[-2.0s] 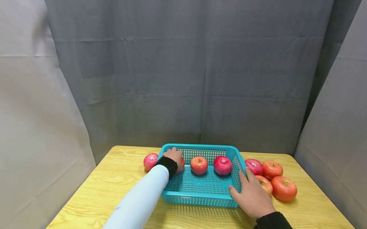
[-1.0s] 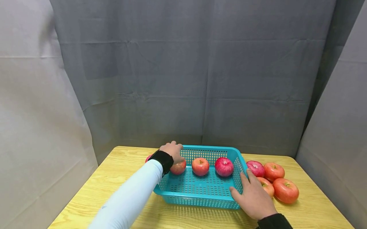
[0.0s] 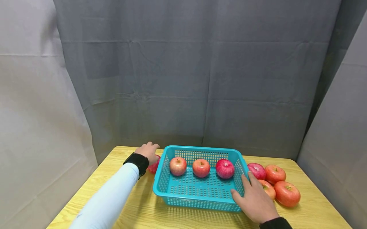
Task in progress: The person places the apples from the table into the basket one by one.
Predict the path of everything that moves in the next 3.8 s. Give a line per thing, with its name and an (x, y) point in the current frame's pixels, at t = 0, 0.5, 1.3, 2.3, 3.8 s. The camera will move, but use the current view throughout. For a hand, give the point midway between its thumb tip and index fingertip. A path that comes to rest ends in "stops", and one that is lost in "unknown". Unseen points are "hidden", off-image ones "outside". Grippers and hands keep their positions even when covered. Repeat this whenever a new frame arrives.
pinkish-red apple: (154, 165) (154, 165) (158, 158) (149, 153) (192, 168)
left hand: (164, 152) (164, 158) (167, 160) (157, 154) (200, 170)

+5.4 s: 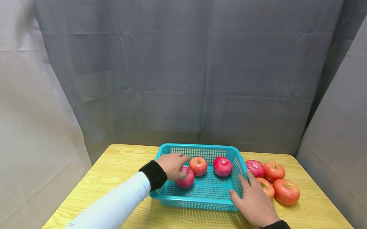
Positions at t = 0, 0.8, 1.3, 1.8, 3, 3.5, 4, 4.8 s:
orange-red apple: (265, 188) (265, 188) (265, 188) (265, 188) (265, 188) (263, 189) (264, 184) (253, 166)
left hand: (193, 167) (175, 176) stops
right hand: (237, 181) (238, 180) (237, 181) (260, 176) (255, 185) (257, 184) (263, 179) (250, 163)

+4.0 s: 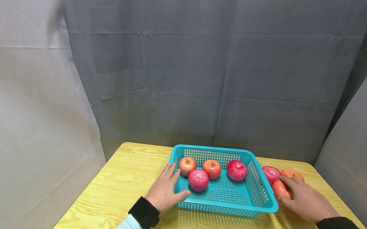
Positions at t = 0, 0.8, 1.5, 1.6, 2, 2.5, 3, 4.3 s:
orange-red apple: (282, 191) (271, 172) (239, 171) (236, 171) (230, 174) (228, 179) (226, 183) (228, 183)
right hand: (281, 186) (268, 169) (238, 168) (234, 167) (227, 170) (225, 174) (226, 178) (238, 167)

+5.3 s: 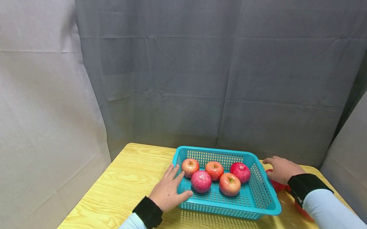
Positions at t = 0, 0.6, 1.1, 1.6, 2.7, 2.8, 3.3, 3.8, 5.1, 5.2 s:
pinkish-red apple: (276, 181) (276, 181) (273, 177) (273, 178) (277, 168) (275, 169) (259, 178) (250, 187) (246, 197) (246, 197)
right hand: (268, 169) (272, 175) (270, 176) (269, 179) (277, 170) (274, 171) (258, 178) (248, 186) (244, 196) (244, 195)

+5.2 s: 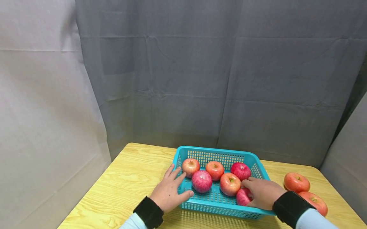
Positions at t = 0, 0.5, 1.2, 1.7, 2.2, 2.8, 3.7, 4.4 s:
large orange-red apple: (313, 204) (313, 204) (313, 204) (313, 204) (313, 204) (310, 206) (296, 190) (272, 174)
right hand: (244, 195) (256, 185) (276, 184) (289, 190) (299, 200) (303, 201) (288, 185) (266, 172)

